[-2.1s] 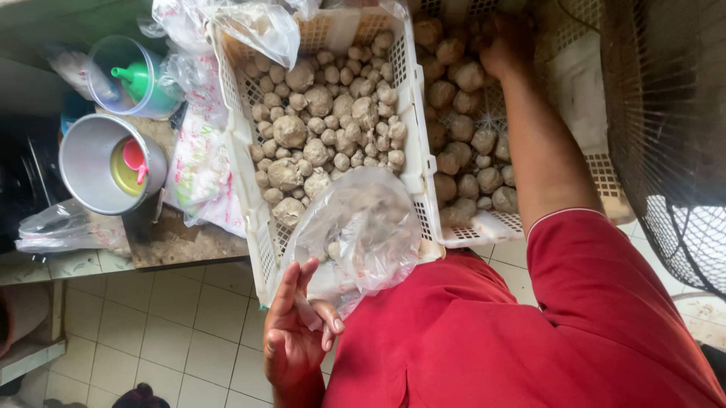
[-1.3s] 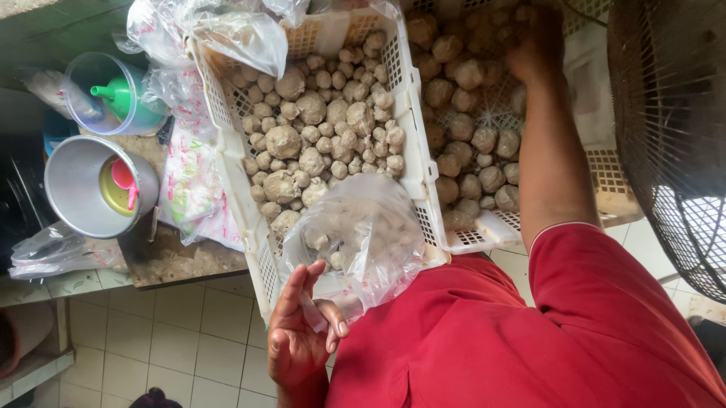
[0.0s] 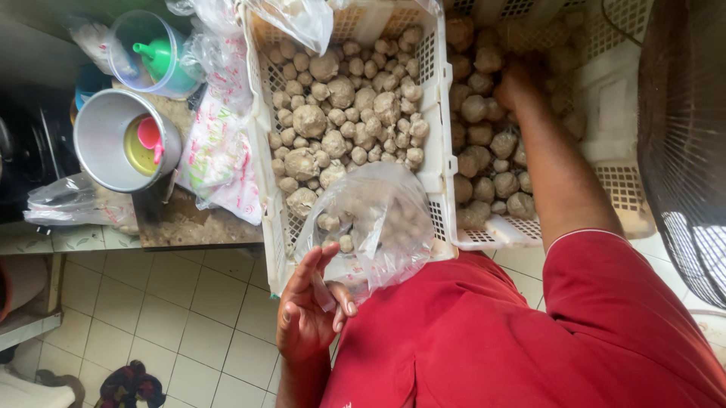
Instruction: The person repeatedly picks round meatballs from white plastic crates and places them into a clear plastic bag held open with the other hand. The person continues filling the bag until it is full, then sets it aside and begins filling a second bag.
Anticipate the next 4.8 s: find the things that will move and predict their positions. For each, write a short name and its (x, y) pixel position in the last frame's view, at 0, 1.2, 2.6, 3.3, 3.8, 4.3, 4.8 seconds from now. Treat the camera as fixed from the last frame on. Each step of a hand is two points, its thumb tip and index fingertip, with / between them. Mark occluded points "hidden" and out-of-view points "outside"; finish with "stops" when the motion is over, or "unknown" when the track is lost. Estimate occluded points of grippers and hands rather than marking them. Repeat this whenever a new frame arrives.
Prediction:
clear plastic bag: (369, 229) (358, 256) (374, 214) (373, 209) (373, 228) (366, 243) (369, 243)
handful of small meatballs: hidden hidden hidden hidden (495, 141) (503, 158) (513, 181)
left hand: (282, 307)/(316, 249) (279, 356)/(318, 274) (280, 311)/(309, 253) (284, 301)/(312, 248) (277, 310)/(317, 255) (274, 321)/(315, 268) (277, 318)/(316, 269)
right hand: (503, 86)/(503, 55) (380, 267)/(367, 247) (554, 36)/(573, 19) (553, 50)/(571, 38) (494, 149)/(496, 131) (492, 148)/(488, 139) (519, 161)/(500, 164)

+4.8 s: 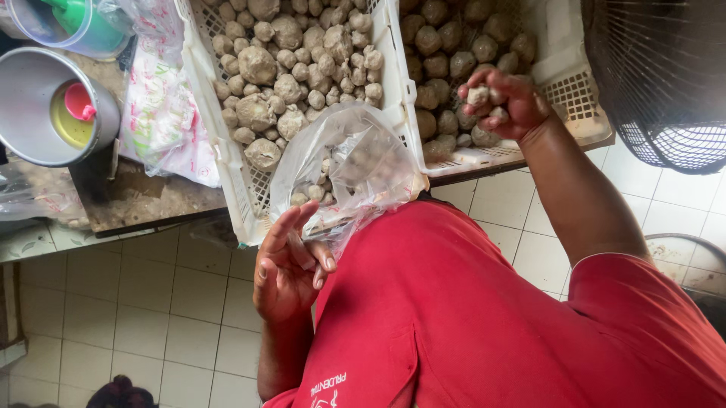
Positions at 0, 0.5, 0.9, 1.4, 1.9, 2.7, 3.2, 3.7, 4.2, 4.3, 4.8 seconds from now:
clear plastic bag: (345, 172) (343, 162) (343, 174) (317, 183) (318, 179) (330, 156) (354, 164) (347, 150) (341, 147) (337, 141) (318, 154)
left hand: (256, 262)/(292, 208) (251, 260)/(289, 205) (261, 260)/(302, 207) (297, 254)/(333, 208) (277, 246)/(305, 202) (304, 263)/(301, 187) (272, 263)/(296, 200) (257, 250)/(284, 192) (263, 240)/(292, 189) (281, 240)/(315, 195) (385, 241)/(402, 203)
right hand: (489, 81)/(471, 89) (465, 142)/(469, 138) (466, 141)/(469, 136) (469, 136)/(474, 132) (477, 131)/(489, 134) (330, 203)/(328, 187) (512, 102)/(537, 59) (525, 32)/(535, 22) (488, 85)/(511, 42) stops

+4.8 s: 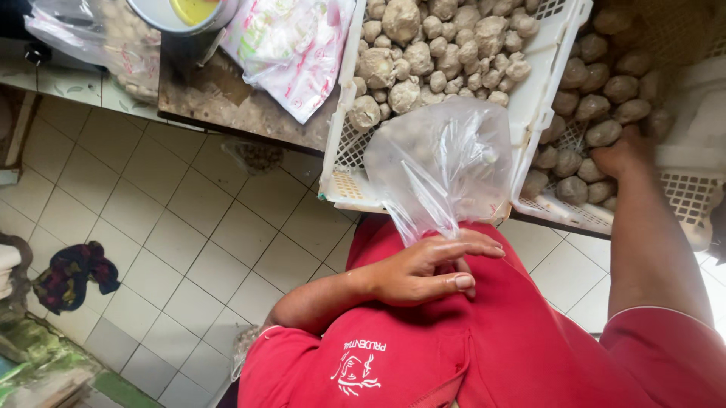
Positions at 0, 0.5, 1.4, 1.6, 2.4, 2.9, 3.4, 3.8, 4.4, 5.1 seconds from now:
clear plastic bag: (440, 164) (442, 169) (471, 169) (472, 171) (449, 171) (442, 174) (460, 176) (464, 174) (462, 155) (466, 171)
handful of small meatballs: hidden (656, 137) hidden hidden hidden hidden hidden (653, 170) (421, 176) hidden
left hand: (468, 281)/(499, 251) (453, 280)/(483, 253) (421, 270)/(451, 244) (424, 270)/(453, 245) (435, 276)/(465, 254) (442, 272)/(471, 251) (423, 277)/(454, 253) (415, 268)/(446, 245) (378, 245)/(405, 170) (358, 253)/(401, 207)
right hand: (590, 154)/(633, 121) (657, 135)/(660, 116) (600, 196)/(604, 192) (594, 178)/(600, 166) (610, 181)/(625, 165) (606, 167)/(625, 146) (604, 167)/(618, 153) (718, 159)/(660, 147) (416, 205)/(407, 174) (620, 218)/(627, 206)

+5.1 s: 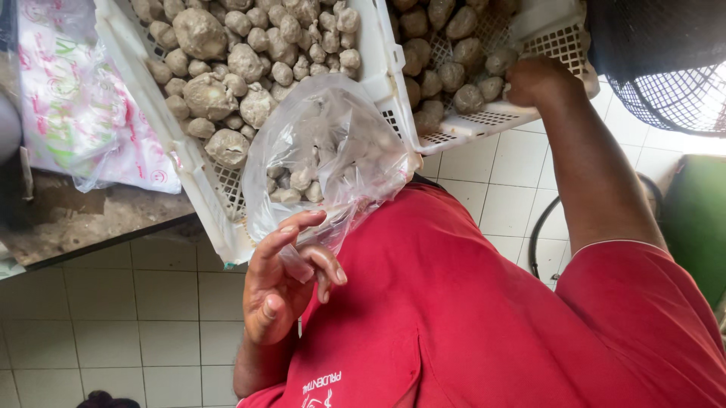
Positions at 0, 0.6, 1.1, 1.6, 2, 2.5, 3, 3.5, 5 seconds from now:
clear plastic bag: (327, 156) (325, 158) (336, 159) (345, 158) (349, 156) (354, 149) (351, 147) (341, 147) (344, 154)
left hand: (266, 301)/(288, 227) (264, 290)/(293, 227) (275, 293)/(305, 233) (292, 289)/(324, 231) (294, 290)/(320, 230) (300, 278)/(325, 219) (308, 264)/(325, 198) (257, 317)/(263, 211) (238, 292)/(271, 217)
right hand: (515, 98)/(515, 82) (492, 95)/(486, 64) (513, 51)/(513, 27) (503, 97)/(506, 82) (487, 99)/(495, 83) (487, 93)/(491, 87) (499, 39)/(459, 36) (352, 181)/(340, 149) (471, 70)/(471, 45)

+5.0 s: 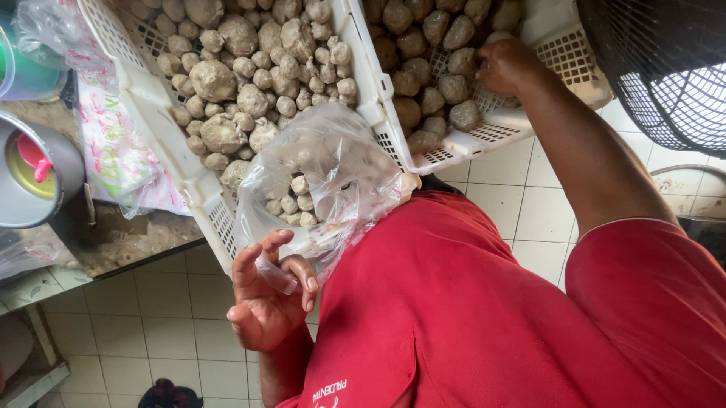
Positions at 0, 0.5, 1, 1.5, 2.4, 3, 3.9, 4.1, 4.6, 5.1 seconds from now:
handful of small meatballs: hidden hidden hidden hidden hidden hidden hidden hidden (455, 98) (433, 116)
left hand: (223, 312)/(253, 244) (223, 314)/(255, 247) (226, 314)/(260, 248) (223, 318)/(253, 255) (226, 315)/(261, 253) (221, 320)/(255, 257) (225, 324)/(257, 261) (226, 324)/(258, 261) (226, 317)/(259, 255) (225, 323)/(259, 261)
right hand: (479, 75)/(478, 49) (477, 82)/(465, 71) (460, 102)/(451, 95) (452, 129)/(434, 115) (431, 142)/(433, 142) (440, 145)/(420, 126) (410, 156)/(399, 135) (420, 145)/(410, 126) (479, 81)/(440, 67) (451, 90)/(454, 92)

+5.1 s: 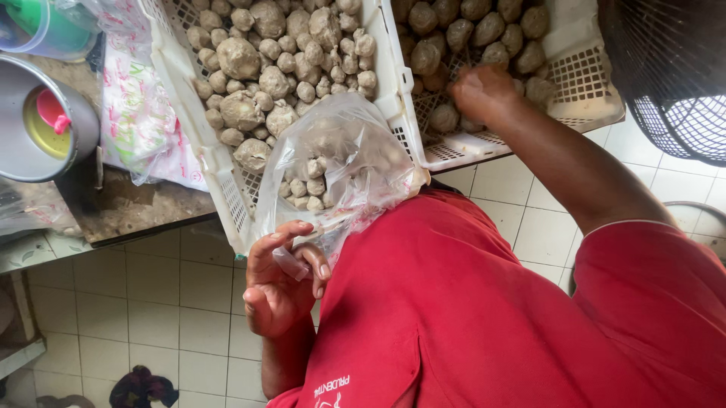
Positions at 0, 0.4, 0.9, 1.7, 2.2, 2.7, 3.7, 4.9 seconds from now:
clear plastic bag: (336, 172) (334, 176) (316, 184) (290, 190) (328, 179) (332, 170) (337, 171) (286, 178)
handful of small meatballs: (458, 114) (440, 125) (416, 141) hidden hidden hidden hidden hidden
left hand: (241, 293)/(279, 236) (242, 298)/(280, 239) (269, 273)/(294, 203) (221, 304)/(246, 222) (217, 290)/(248, 226) (232, 282)/(261, 222) (233, 287)/(262, 228) (291, 282)/(314, 235)
right hand: (466, 98)/(468, 100) (467, 101)/(462, 95) (440, 119)/(395, 117) (357, 140)/(348, 142) (423, 98)/(423, 92) (416, 99)/(409, 93) (393, 53)/(395, 43) (293, 45)/(276, 24)

